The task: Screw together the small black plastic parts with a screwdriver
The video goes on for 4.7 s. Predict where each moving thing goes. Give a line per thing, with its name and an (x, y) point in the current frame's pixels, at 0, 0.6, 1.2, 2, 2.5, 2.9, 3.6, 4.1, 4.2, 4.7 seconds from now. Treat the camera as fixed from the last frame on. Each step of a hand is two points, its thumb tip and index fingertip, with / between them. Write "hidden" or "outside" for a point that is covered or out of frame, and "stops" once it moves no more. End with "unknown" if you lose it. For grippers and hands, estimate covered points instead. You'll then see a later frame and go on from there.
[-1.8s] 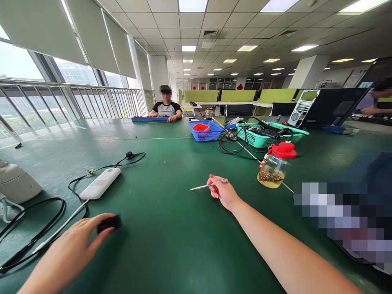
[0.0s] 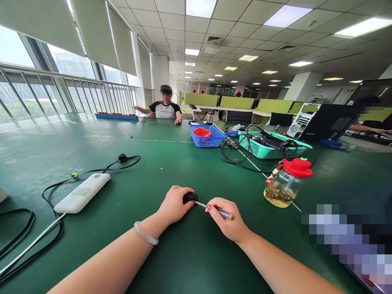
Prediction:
screwdriver with translucent handle: (216, 210) (210, 219) (202, 229) (202, 226) (202, 226) (203, 226) (202, 225) stops
right hand: (208, 206)/(207, 214) (202, 218)/(203, 225) (198, 225)/(199, 229) (199, 223)/(199, 227) (198, 224)/(199, 226) (197, 223)/(198, 224) (199, 222)/(199, 226) (198, 223)/(198, 225) (195, 225)/(198, 224) (197, 223)/(195, 220)

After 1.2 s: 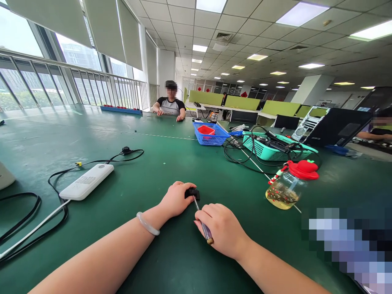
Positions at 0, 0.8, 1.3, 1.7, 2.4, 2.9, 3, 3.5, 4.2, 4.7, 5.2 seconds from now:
screwdriver with translucent handle: (203, 224) (203, 221) (203, 221) (204, 221) (203, 220) (203, 219) (203, 218) (204, 218) (200, 215) (198, 216) (198, 207)
right hand: (199, 219)/(200, 224) (200, 217)/(200, 221) (199, 218)/(200, 220) (199, 218)/(199, 218) (200, 217)/(200, 221) (199, 217)/(200, 220) (197, 219)/(199, 218) (199, 217)/(197, 214) (197, 219)/(195, 216) (198, 219)/(190, 214) (203, 219)/(187, 214)

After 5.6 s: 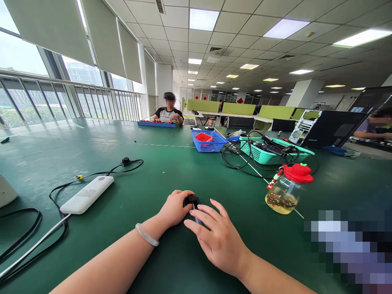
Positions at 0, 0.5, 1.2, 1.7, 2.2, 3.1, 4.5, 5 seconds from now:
screwdriver with translucent handle: (197, 220) (197, 221) (196, 225) (197, 227) (198, 224) (202, 214) (220, 194) (219, 197)
right hand: (199, 227)/(185, 223) (197, 223)/(193, 223) (200, 227)/(191, 230) (200, 229)/(192, 233) (200, 225)/(191, 227) (206, 220)/(194, 221) (224, 190)/(222, 190) (222, 193)/(223, 192)

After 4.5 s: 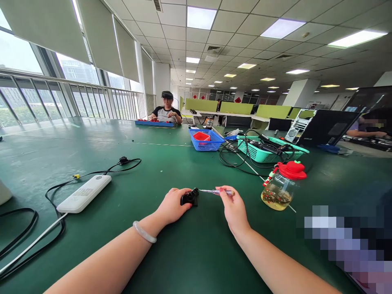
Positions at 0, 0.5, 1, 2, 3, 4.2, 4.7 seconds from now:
screwdriver with translucent handle: (217, 192) (216, 194) (214, 196) (211, 199) (216, 198) (207, 207) (206, 210)
left hand: (190, 204)/(192, 191) (189, 206)/(193, 195) (190, 208)/(194, 196) (193, 211)/(195, 198) (194, 212)/(197, 200) (194, 212)/(197, 193) (194, 216)/(196, 194)
right hand: (221, 187)/(219, 188) (219, 190)/(220, 189) (216, 191)/(217, 190) (211, 197)/(210, 194) (217, 193)/(221, 181) (210, 209)/(202, 200) (206, 211)/(201, 204)

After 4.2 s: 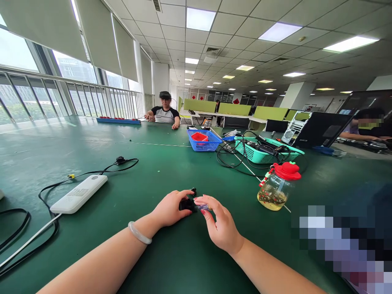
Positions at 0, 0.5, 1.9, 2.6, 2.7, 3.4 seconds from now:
screwdriver with translucent handle: (203, 207) (201, 210) (210, 203) (204, 220) (204, 220) (199, 217)
left hand: (190, 213)/(194, 193) (190, 216)/(193, 195) (186, 202)/(190, 200) (188, 217)/(199, 201) (192, 218)/(199, 201) (192, 218)/(198, 204)
right hand: (206, 209)/(198, 200) (202, 211)/(197, 205) (213, 199)/(214, 197) (204, 221)/(200, 216) (203, 221)/(198, 217) (197, 219)/(194, 216)

